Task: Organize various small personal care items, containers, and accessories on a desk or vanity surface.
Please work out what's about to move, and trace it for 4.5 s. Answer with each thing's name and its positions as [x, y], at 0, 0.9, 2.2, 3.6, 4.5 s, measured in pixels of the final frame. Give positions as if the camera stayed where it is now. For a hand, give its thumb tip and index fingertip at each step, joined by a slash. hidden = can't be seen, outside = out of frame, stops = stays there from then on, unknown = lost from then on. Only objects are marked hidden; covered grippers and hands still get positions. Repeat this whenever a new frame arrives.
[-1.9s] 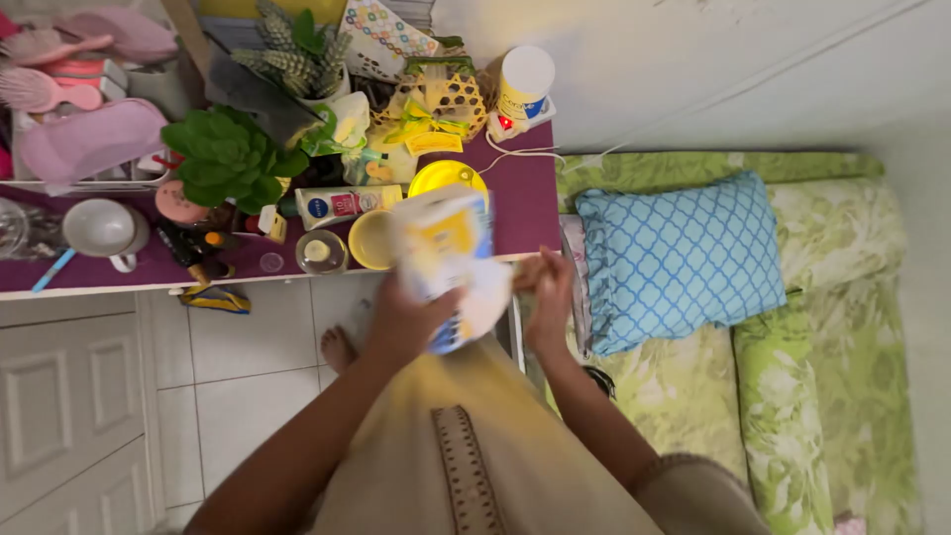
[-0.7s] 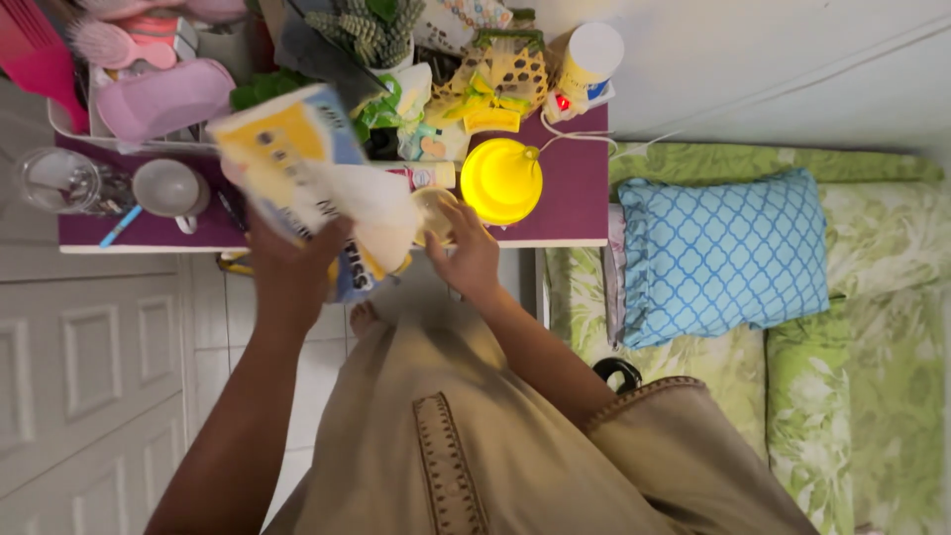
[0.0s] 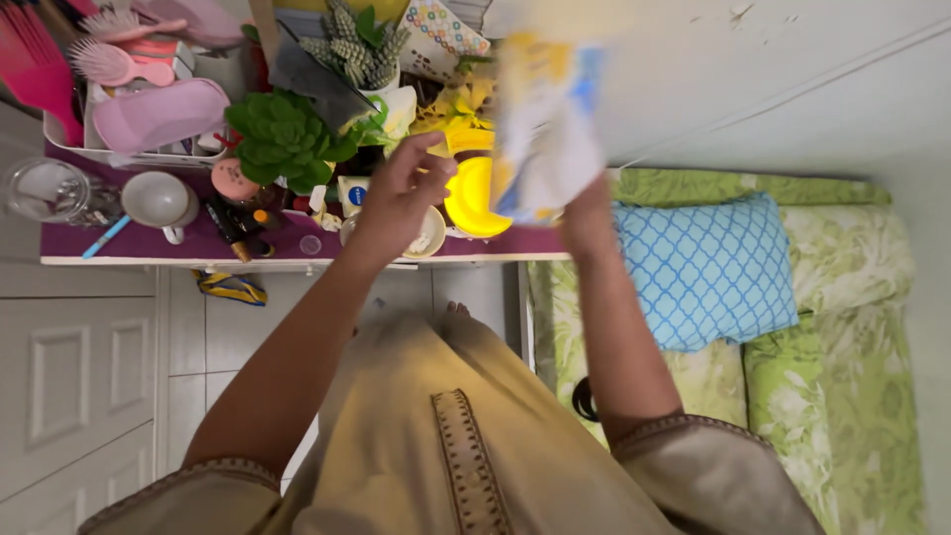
yellow and blue tissue pack: [547, 131] [550, 213] [550, 205] stops
white lidded jar: [563, 89] [563, 89] [601, 211] [419, 89] [645, 133]
Nivea lotion tube: [354, 193] [354, 193] [354, 193] [406, 174] [430, 178]
left hand: [450, 171]/[443, 143] [496, 271]/[482, 250] [457, 304]/[437, 295] [383, 164]/[384, 162] [399, 187]/[402, 176]
right hand: [562, 156]/[559, 126] [563, 231]/[570, 209] [585, 223]/[636, 179] [408, 129]/[433, 29] [616, 150]/[688, 111]

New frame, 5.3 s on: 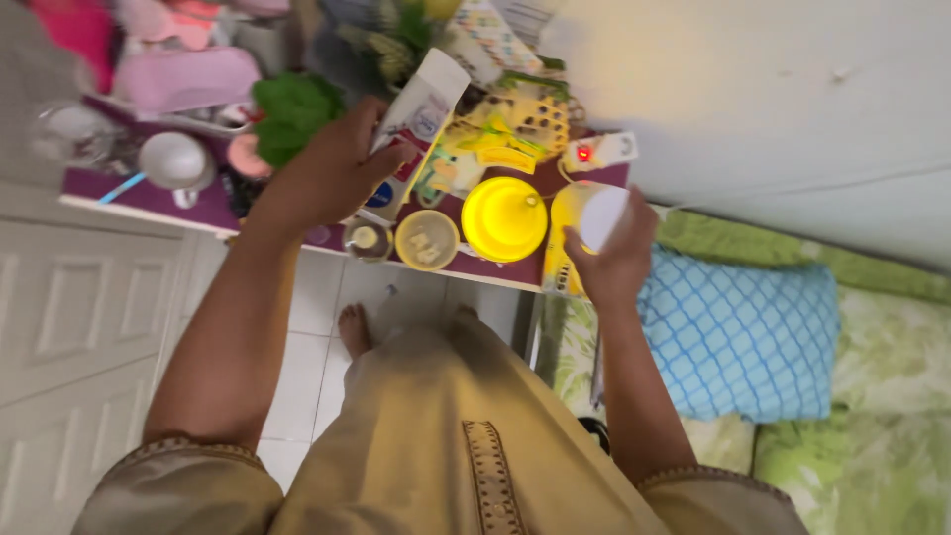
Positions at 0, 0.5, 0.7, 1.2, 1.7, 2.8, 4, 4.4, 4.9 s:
white lidded jar: [594, 217] [509, 183] [415, 194] [276, 222] [201, 273] outside [66, 94] [141, 134] [135, 167]
Nivea lotion tube: [412, 131] [193, 160] [103, 185] [42, 205] [102, 176] stops
white mug: [175, 162] [175, 162] [175, 162] [175, 162] [175, 162] [170, 167] [323, 177] [442, 225] [424, 217]
left hand: [410, 153]/[391, 129] [182, 215]/[168, 185] [68, 215]/[40, 204] outside [75, 179]/[84, 168] outside outside/[11, 54] [71, 114]/[103, 104] [62, 150]/[94, 136]
right hand: [568, 232]/[632, 188] [480, 225]/[550, 152] [390, 234]/[434, 151] [238, 262]/[263, 171] [166, 307]/[184, 224] [186, 198]/[205, 208] [352, 207]/[345, 233] [458, 247]/[446, 262] [437, 234]/[432, 248]

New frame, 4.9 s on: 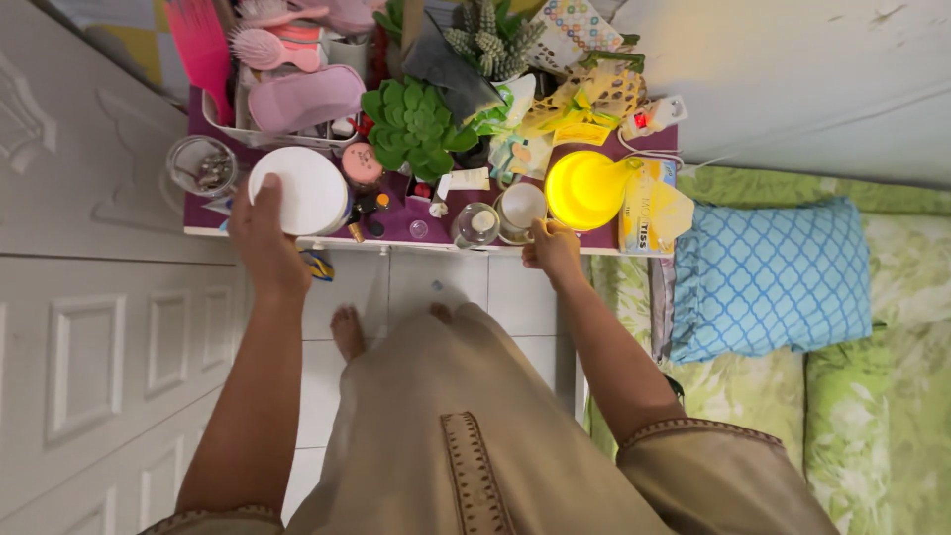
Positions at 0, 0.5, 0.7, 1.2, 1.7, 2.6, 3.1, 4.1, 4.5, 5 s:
white lidded jar: [300, 192] [339, 228] [360, 248] [263, 222] [251, 206] [263, 208] stops
white mug: [522, 207] [493, 207] stops
dark bottle with gold cap: [355, 224] [355, 224] [355, 224] [355, 224] [355, 224] [355, 224] [340, 216] [309, 185] [292, 168] [292, 168]
left hand: [266, 181]/[276, 166] [323, 215]/[323, 207] [351, 232]/[345, 222] [204, 206]/[174, 164] [188, 232]/[176, 221] [224, 240]/[210, 238] [312, 268]/[304, 259] [307, 244]/[300, 232] [252, 268]/[248, 275] [287, 305]/[282, 309]
right hand: [534, 220]/[529, 235] [546, 194]/[560, 199] [350, 291]/[334, 184] [303, 258]/[262, 192] [275, 256]/[245, 193] [325, 246]/[357, 223] [341, 247]/[347, 240] [303, 163]/[306, 158] [356, 250]/[381, 230] [343, 243]/[353, 223]

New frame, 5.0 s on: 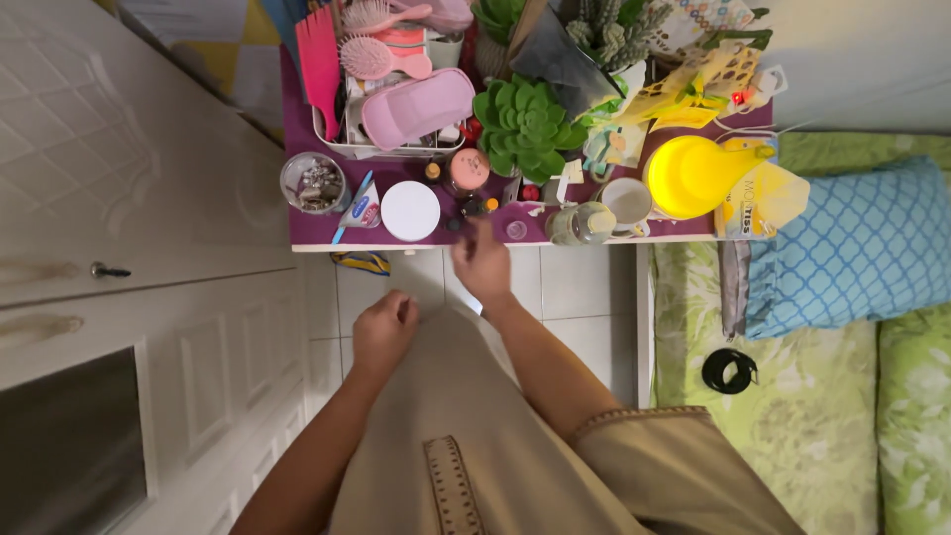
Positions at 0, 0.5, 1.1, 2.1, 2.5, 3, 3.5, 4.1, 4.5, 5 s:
white lidded jar: [410, 211] [410, 211] [410, 211] [410, 211] [410, 211] [410, 211] [410, 211] [429, 218] stops
small bottle with orange cap: [492, 205] [492, 205] [492, 205] [492, 205] [489, 204] [460, 190] stops
left hand: [414, 301]/[407, 305] [442, 280]/[434, 281] [468, 249]/[462, 241] [471, 259]/[459, 247] [464, 258]/[453, 249] [451, 264]/[440, 249] [416, 249]/[405, 247] [432, 237]/[409, 231] [430, 232]/[421, 235] [431, 236]/[410, 227]
right hand: [461, 239]/[472, 219] [469, 237]/[477, 218] [469, 236]/[485, 212] [496, 233]/[510, 215] [485, 207]/[492, 198] [456, 196]/[460, 171] [459, 234]/[479, 217] [454, 242]/[459, 220] [457, 243]/[480, 217] [453, 242]/[462, 203]

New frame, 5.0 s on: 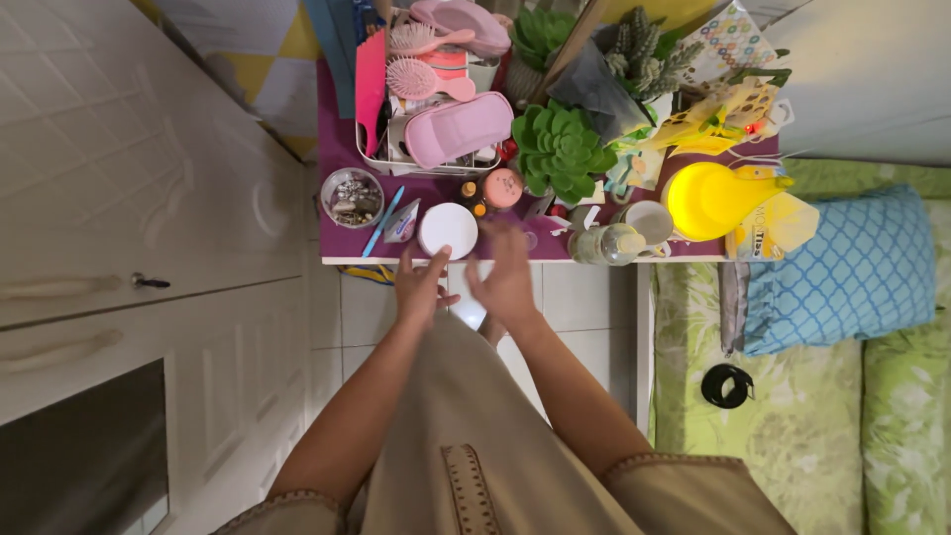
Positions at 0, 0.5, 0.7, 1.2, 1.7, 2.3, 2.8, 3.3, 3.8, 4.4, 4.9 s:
light blue pen: [383, 221] [383, 221] [383, 221] [383, 221] [383, 221] [383, 221] [383, 221] [387, 221] [377, 293] [410, 224] [357, 122]
clear cup of small metal accessories: [352, 198] [352, 198] [352, 198] [361, 195] [351, 191] [332, 179] [347, 197] [352, 184] stops
left hand: [448, 252]/[424, 242] [364, 243]/[339, 221] [363, 222]/[297, 174] [381, 226]/[322, 174] [377, 213]/[325, 174] [362, 202]/[309, 161] [374, 223]/[324, 179] [373, 255]/[362, 252] [362, 331]/[359, 326] [374, 261]/[370, 248] [365, 93]/[351, 88]
right hand: [472, 259]/[484, 222] [446, 275]/[431, 210] [444, 276]/[435, 209] [451, 253]/[441, 203] [496, 304]/[500, 270] [541, 338]/[541, 317] [530, 334]/[530, 316] [512, 325]/[509, 308] [417, 330]/[416, 312] [435, 207]/[439, 204] [367, 142]/[383, 132]

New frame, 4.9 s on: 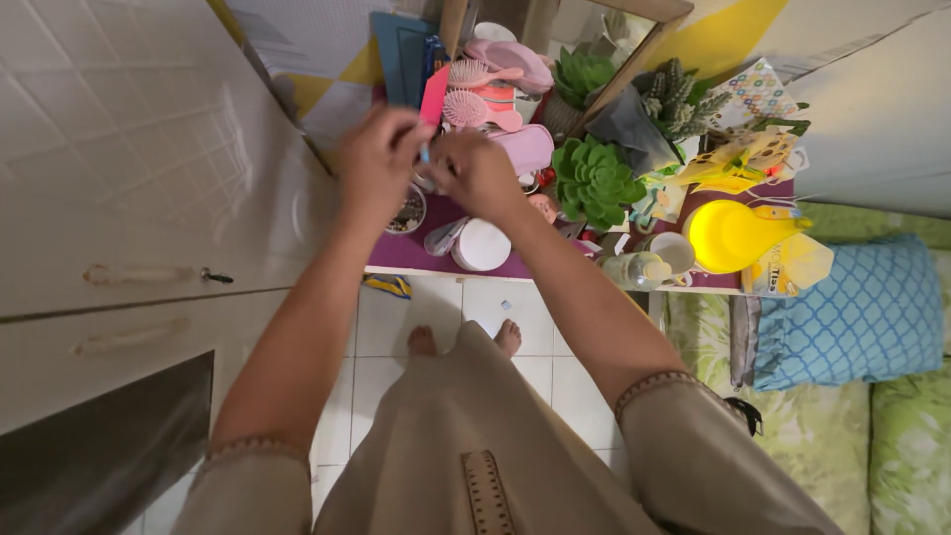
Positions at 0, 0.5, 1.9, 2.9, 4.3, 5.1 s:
light blue pen: [423, 153] [436, 101] [450, 126] stops
small white carton: [618, 227] [618, 227] [621, 220] [602, 233] [599, 246] [597, 242]
left hand: [429, 128]/[416, 123] [395, 154]/[384, 143] [552, 300]/[546, 279] [614, 262]/[592, 224] [620, 274]/[612, 235] [561, 260]/[550, 250]
right hand: [423, 170]/[439, 162] [419, 119]/[442, 117] [594, 245]/[621, 226] [654, 258]/[666, 218] [643, 287]/[635, 234] [624, 268]/[621, 234]

